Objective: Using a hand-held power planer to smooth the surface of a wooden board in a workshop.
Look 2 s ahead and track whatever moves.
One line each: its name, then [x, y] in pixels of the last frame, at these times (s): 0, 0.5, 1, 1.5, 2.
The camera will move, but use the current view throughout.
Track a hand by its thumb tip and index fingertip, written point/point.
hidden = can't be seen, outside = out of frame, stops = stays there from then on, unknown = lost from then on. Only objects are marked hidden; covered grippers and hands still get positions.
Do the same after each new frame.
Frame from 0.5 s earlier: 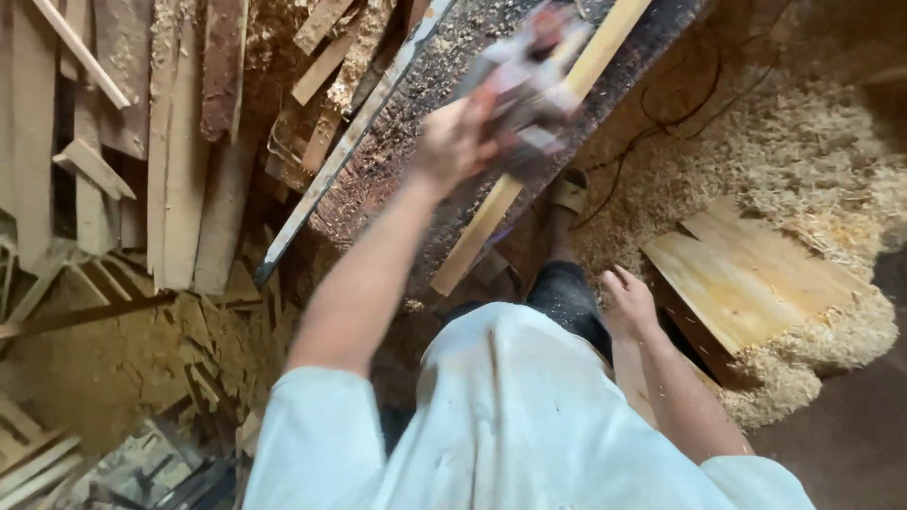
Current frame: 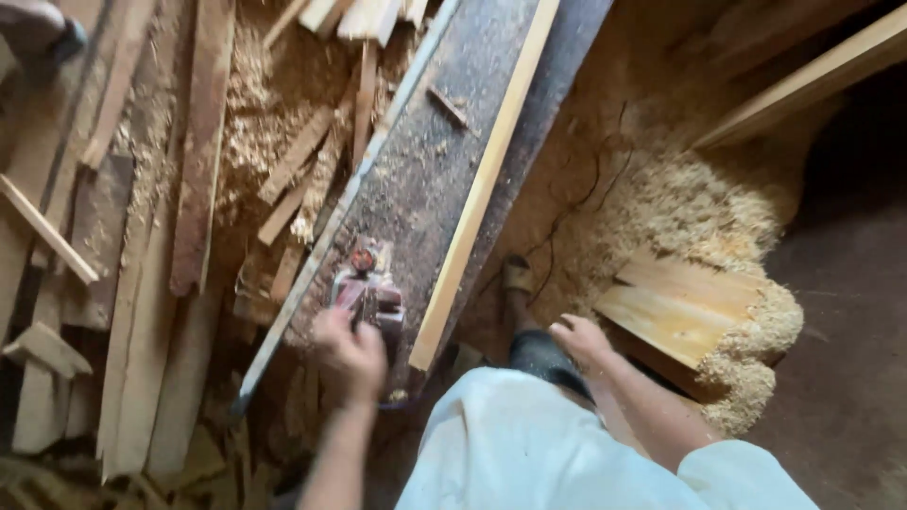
red and grey power planer: [367, 300] [359, 339] stops
long pale wooden board: [492, 159] [492, 160] [576, 208] [700, 222] [615, 240]
left hand: [370, 321]/[349, 309] [438, 349]/[422, 326] [544, 391]/[544, 345] [536, 496]/[583, 279] [493, 450]/[693, 390]
right hand: [552, 324]/[561, 316] [506, 353]/[512, 337] [562, 373]/[559, 342] [765, 436]/[739, 379] [819, 392]/[657, 302]

